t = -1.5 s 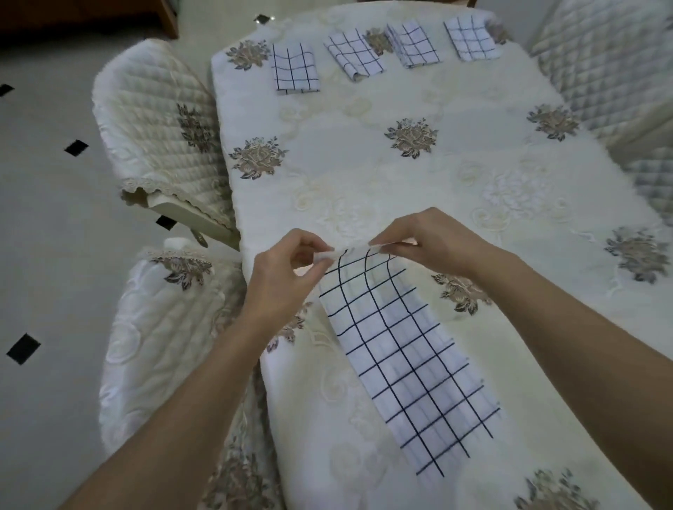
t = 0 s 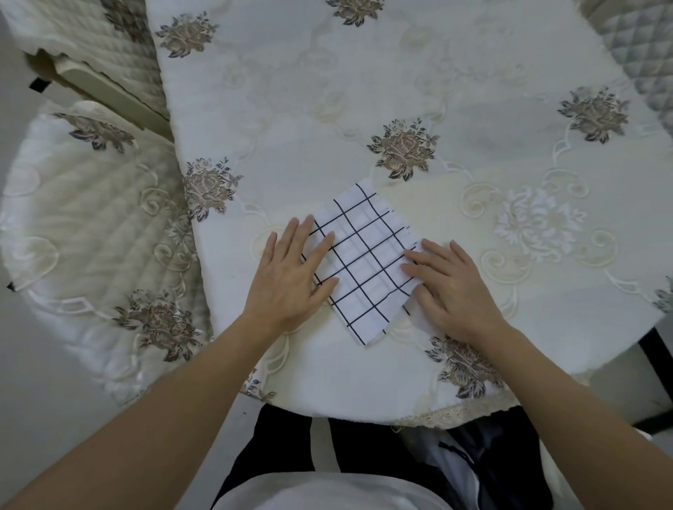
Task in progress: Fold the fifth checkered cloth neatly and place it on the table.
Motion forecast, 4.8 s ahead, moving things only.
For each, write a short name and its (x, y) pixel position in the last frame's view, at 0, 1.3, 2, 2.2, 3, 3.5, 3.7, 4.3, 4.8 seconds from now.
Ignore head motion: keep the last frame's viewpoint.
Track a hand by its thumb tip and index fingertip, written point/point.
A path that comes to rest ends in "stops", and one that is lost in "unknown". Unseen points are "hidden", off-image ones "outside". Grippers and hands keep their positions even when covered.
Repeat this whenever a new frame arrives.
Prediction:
white checkered cloth: (363, 261) (362, 263) (367, 260) (373, 261) (364, 261) (361, 271) (371, 267) (375, 245) (383, 244)
left hand: (332, 276)/(327, 234) (345, 275)/(317, 228) (361, 242)/(363, 203) (367, 242)/(373, 200) (310, 276)/(305, 254) (329, 321)/(337, 300) (320, 325)/(325, 303) (339, 309)/(340, 283) (355, 328)/(360, 300)
right hand: (421, 285)/(404, 271) (333, 217)/(356, 176) (359, 284)/(391, 244) (370, 291)/(403, 252) (418, 252)/(424, 228) (410, 269)/(424, 278) (419, 275)/(428, 291) (427, 242)/(438, 233) (425, 265)/(416, 230)

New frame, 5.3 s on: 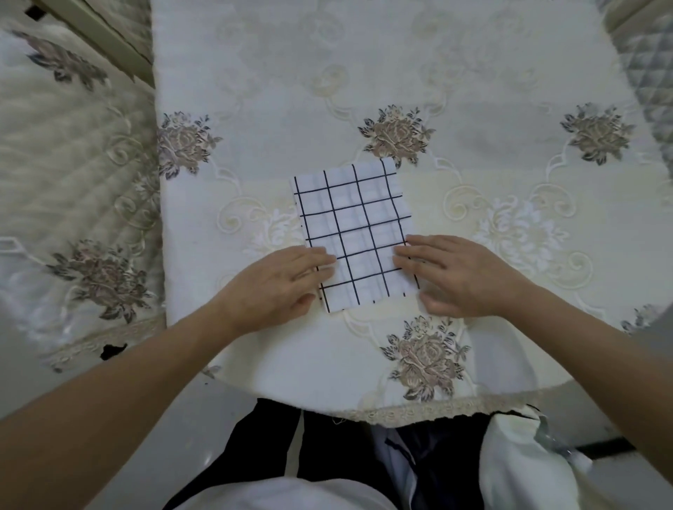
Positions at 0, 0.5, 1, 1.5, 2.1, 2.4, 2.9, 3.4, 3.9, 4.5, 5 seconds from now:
white checkered cloth: (354, 233) (356, 231) (354, 221) (354, 229) (351, 211) (358, 213) (357, 212) stops
left hand: (309, 286)/(324, 269) (326, 272)/(330, 270) (317, 259)/(331, 255) (299, 258)/(310, 254) (313, 218)/(305, 211) (303, 195)/(292, 220) (304, 189)/(300, 212) (302, 185)/(293, 211) (303, 195)/(293, 178) (351, 222)/(355, 183) (327, 213)/(319, 172)
right hand: (421, 291)/(400, 257) (408, 291)/(398, 257) (413, 272)/(403, 251) (392, 279)/(390, 258) (393, 214)/(422, 232) (402, 209)/(421, 229) (402, 195)/(418, 226) (408, 200)/(408, 223) (408, 201)/(411, 224) (330, 188)/(349, 162) (359, 211)/(387, 172)

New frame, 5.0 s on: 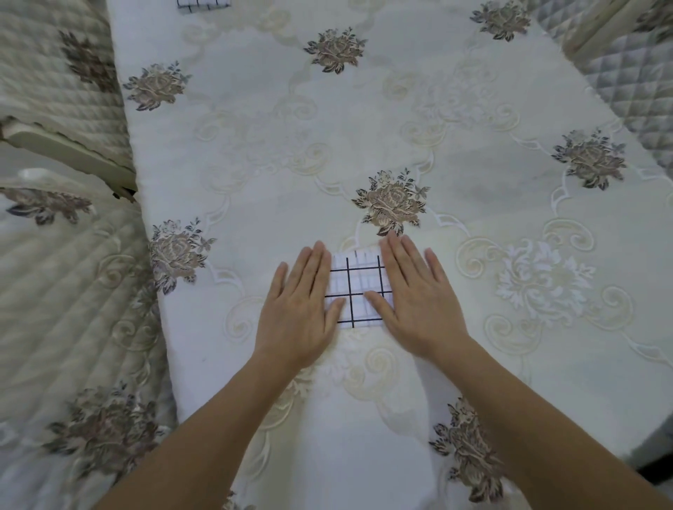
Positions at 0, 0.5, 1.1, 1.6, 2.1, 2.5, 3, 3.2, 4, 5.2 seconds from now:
white checkered cloth: (366, 287) (369, 286) (371, 290) (386, 328) (395, 330) (403, 333) (409, 335) (399, 338) (336, 410) outside
left hand: (338, 298)/(322, 255) (352, 302)/(339, 260) (341, 293)/(331, 256) (335, 312)/(335, 311) (363, 298)/(357, 296) (354, 293)/(360, 310) (367, 269)/(393, 302) (370, 277)/(379, 312) (306, 340)/(300, 371) outside
right hand: (372, 290)/(392, 243) (375, 290)/(400, 242) (388, 284)/(420, 236) (423, 343)/(445, 341) (414, 329)/(420, 342) (426, 335)/(419, 331) (448, 335)/(432, 315) (441, 340)/(427, 323) (413, 417)/(376, 470) outside

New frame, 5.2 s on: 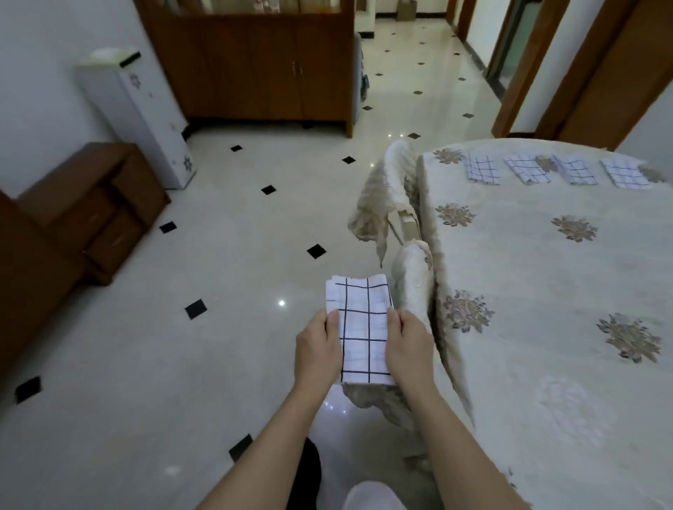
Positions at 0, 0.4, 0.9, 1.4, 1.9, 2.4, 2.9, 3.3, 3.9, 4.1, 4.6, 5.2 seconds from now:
white checkered cloth: (361, 329) (276, 251) (263, 195) (290, 136) (318, 113) (354, 87) (403, 87) (465, 93) (481, 135) (463, 143) (444, 168) (446, 174)
left hand: (332, 313)/(331, 338) (252, 240)/(249, 257) (245, 184)/(241, 195) (275, 125)/(274, 134) (307, 101)/(306, 110) (347, 77)/(342, 83) (400, 75)/(393, 77) (465, 79)/(456, 83) (495, 126)/(486, 125) (479, 137)/(470, 138) (461, 160)/(458, 166) (464, 167)/(463, 164)
right hand: (393, 311)/(390, 337) (297, 233)/(297, 250) (282, 181)/(279, 191) (306, 124)/(304, 132) (333, 104)/(329, 110) (367, 80)/(361, 85) (415, 82)/(407, 90) (478, 89)/(467, 95) (481, 130)/(472, 130) (458, 135)/(455, 135) (434, 164)/(435, 163) (437, 172)/(435, 175)

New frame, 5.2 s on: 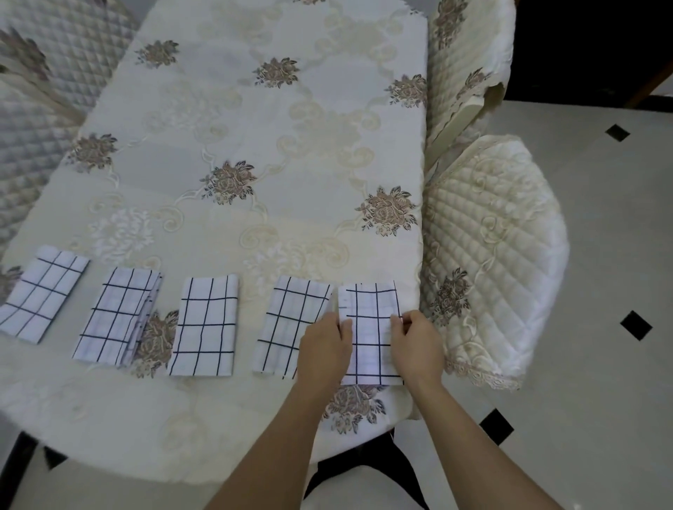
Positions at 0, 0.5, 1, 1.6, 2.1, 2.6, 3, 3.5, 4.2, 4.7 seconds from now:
folded white checkered cloth: (205, 325) (205, 325) (205, 325) (205, 325) (205, 325) (205, 325) (205, 325) (206, 325) (218, 322) (219, 320)
left hand: (344, 316)/(339, 335) (343, 329)/(338, 340) (340, 345)/(333, 325) (254, 402)/(259, 353) (237, 399)/(257, 363) (253, 388)/(264, 366) (257, 382)/(263, 364) (185, 398)/(186, 360) (181, 381)/(185, 357) (176, 374)/(178, 362)
right hand: (399, 316)/(399, 324) (405, 329)/(403, 326) (408, 341)/(407, 330) (317, 408)/(310, 370) (311, 416)/(306, 370) (321, 408)/(311, 374) (323, 414)/(311, 372) (247, 404)/(240, 361) (230, 412)/(225, 368) (232, 406)/(225, 368)

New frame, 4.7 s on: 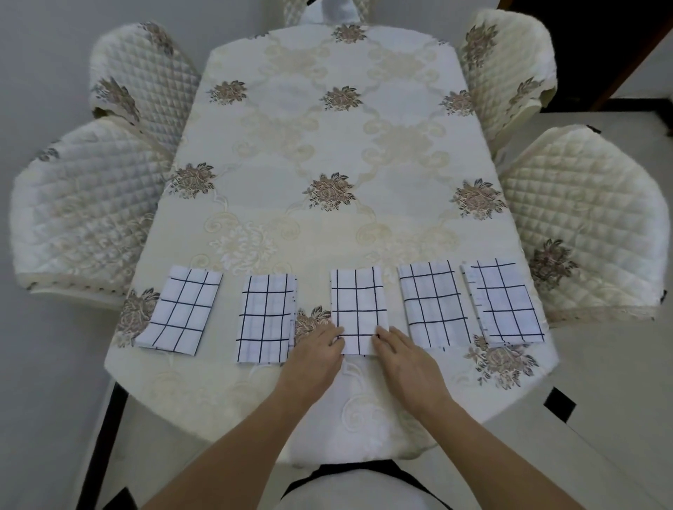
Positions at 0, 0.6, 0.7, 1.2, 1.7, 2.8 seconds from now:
folded white checkered cloth: (267, 319) (268, 317) (266, 319) (276, 314) (282, 311) (257, 315)
left hand: (334, 364)/(336, 351) (261, 377)/(265, 348) (245, 381)/(249, 351) (243, 380)/(253, 355) (250, 371)/(256, 350) (139, 372)/(152, 343)
right hand: (394, 384)/(381, 350) (327, 375)/(313, 341) (312, 381)/(299, 347) (307, 402)/(298, 363) (314, 397)/(303, 357) (211, 385)/(202, 353)

